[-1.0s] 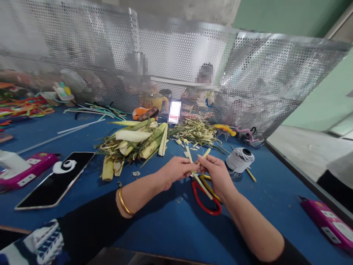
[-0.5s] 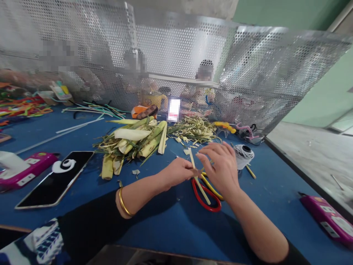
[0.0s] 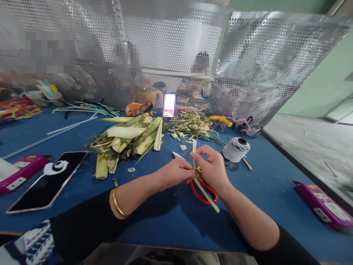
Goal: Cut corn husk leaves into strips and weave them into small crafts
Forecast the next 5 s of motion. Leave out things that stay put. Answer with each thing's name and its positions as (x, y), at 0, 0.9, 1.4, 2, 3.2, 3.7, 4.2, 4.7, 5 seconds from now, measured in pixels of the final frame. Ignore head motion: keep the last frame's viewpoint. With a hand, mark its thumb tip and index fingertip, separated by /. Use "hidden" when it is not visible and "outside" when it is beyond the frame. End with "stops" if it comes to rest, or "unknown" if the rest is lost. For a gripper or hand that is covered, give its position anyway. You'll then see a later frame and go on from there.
woven cross of corn husk strips: (196, 173) (193, 164) (184, 147) (183, 149) (188, 157) (187, 154) (184, 149) (182, 149) (182, 152)
left hand: (198, 175)/(189, 183) (199, 164)/(193, 172) (191, 151)/(189, 150) (188, 154)/(186, 152) (196, 152)/(187, 162) (192, 150)/(192, 156) (192, 151)/(191, 153) (188, 148)/(187, 151) (188, 149)/(185, 153)
right hand: (193, 152)/(195, 162) (194, 146)/(195, 154) (182, 158)/(186, 168) (182, 163)/(184, 175) (193, 146)/(192, 152) (207, 137)/(205, 142) (181, 160)/(190, 174) (193, 150)/(192, 147) (185, 158)/(187, 169)

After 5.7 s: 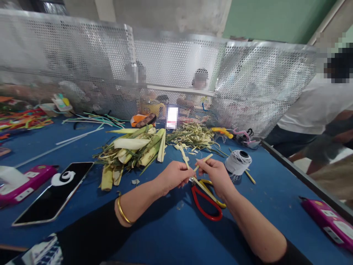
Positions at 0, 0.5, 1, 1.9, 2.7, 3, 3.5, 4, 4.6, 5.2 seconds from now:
woven cross of corn husk strips: (192, 174) (195, 179) (191, 164) (187, 161) (192, 157) (193, 156) (192, 168) (196, 159) (193, 163) (192, 166)
left hand: (198, 173)/(193, 181) (197, 185)/(192, 195) (193, 157)/(196, 169) (192, 164)/(191, 165) (192, 160)/(194, 156) (176, 147)/(182, 155) (193, 167)/(192, 172) (195, 161)/(195, 160) (193, 162)/(195, 160) (195, 162)/(195, 168)
right hand: (198, 159)/(197, 166) (192, 167)/(194, 179) (205, 156)/(201, 158) (194, 167)/(192, 169) (204, 161)/(197, 163) (208, 159)/(200, 162) (204, 162)/(194, 164) (199, 161)/(193, 164) (198, 164)/(193, 168) (195, 167)/(191, 172)

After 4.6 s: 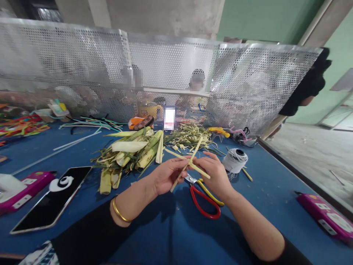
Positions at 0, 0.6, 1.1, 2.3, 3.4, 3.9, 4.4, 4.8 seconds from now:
woven cross of corn husk strips: (190, 163) (189, 166) (195, 194) (187, 163) (184, 161) (186, 164) (187, 165) (190, 165)
left hand: (191, 162)/(193, 160) (192, 162)/(192, 168) (198, 188)/(193, 200) (191, 163)/(190, 166) (186, 162)/(186, 159) (191, 166)/(188, 166) (190, 166)/(188, 167) (191, 169)/(193, 170)

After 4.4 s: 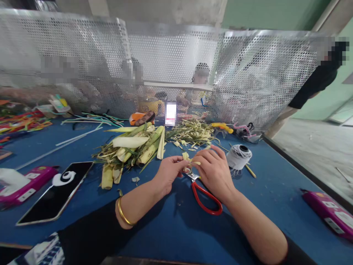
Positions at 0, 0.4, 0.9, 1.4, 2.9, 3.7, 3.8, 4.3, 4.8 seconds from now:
woven cross of corn husk strips: (189, 161) (191, 161) (188, 160) (185, 157) (192, 166) (202, 179) (202, 179) (193, 165) (194, 168)
left hand: (192, 162)/(189, 164) (192, 165)/(195, 166) (194, 163)/(192, 162) (186, 158)/(183, 155) (196, 170)/(196, 169) (203, 183)/(205, 190) (205, 180)/(205, 189) (197, 166)/(198, 172) (199, 171)/(193, 177)
right hand: (194, 161)/(191, 164) (196, 160)/(197, 166) (195, 159)/(195, 161) (188, 162)/(188, 171) (192, 161)/(201, 156) (196, 158)/(200, 164) (196, 158)/(200, 164) (203, 149)/(200, 156) (199, 155)/(200, 162)

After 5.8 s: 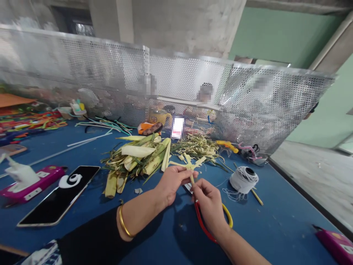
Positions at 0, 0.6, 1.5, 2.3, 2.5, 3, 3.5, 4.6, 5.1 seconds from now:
woven cross of corn husk strips: (190, 167) (193, 173) (195, 182) (202, 197) (202, 199) (196, 173) (195, 177) (194, 180) (198, 190)
left hand: (199, 172)/(195, 174) (197, 178)/(196, 176) (202, 173)/(193, 186) (214, 197)/(209, 211) (214, 201)/(203, 212) (204, 179)/(201, 174) (202, 180)/(198, 178) (198, 170)/(197, 182) (206, 191)/(202, 197)
right hand: (191, 183)/(194, 196) (205, 170)/(206, 170) (206, 172)/(204, 179) (200, 184)/(202, 192) (201, 180)/(205, 190) (196, 183)/(197, 196) (192, 191)/(196, 209) (204, 174)/(202, 186) (207, 175)/(206, 180)

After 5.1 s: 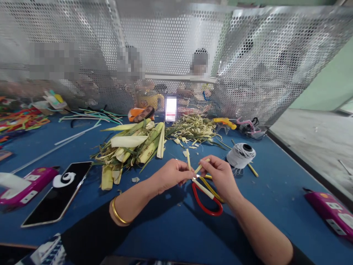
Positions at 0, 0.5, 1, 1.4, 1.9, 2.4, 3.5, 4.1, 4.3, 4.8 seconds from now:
woven cross of corn husk strips: (193, 174) (194, 182) (196, 180) (191, 172) (192, 166) (190, 163) (194, 165) (184, 157) (186, 159) (195, 168)
left hand: (200, 175)/(197, 180) (203, 183)/(193, 190) (198, 181)/(192, 189) (193, 169)/(181, 182) (192, 164)/(191, 174) (192, 164)/(194, 169) (197, 164)/(196, 162) (189, 158)/(187, 156) (190, 161)/(185, 158) (196, 169)/(196, 169)
right hand: (201, 159)/(201, 164) (193, 168)/(195, 175) (196, 164)/(199, 172) (201, 163)/(200, 167) (198, 166)/(194, 170) (199, 168)/(192, 171) (196, 164)/(196, 170) (194, 171)/(186, 166) (195, 170)/(187, 169) (198, 163)/(198, 171)

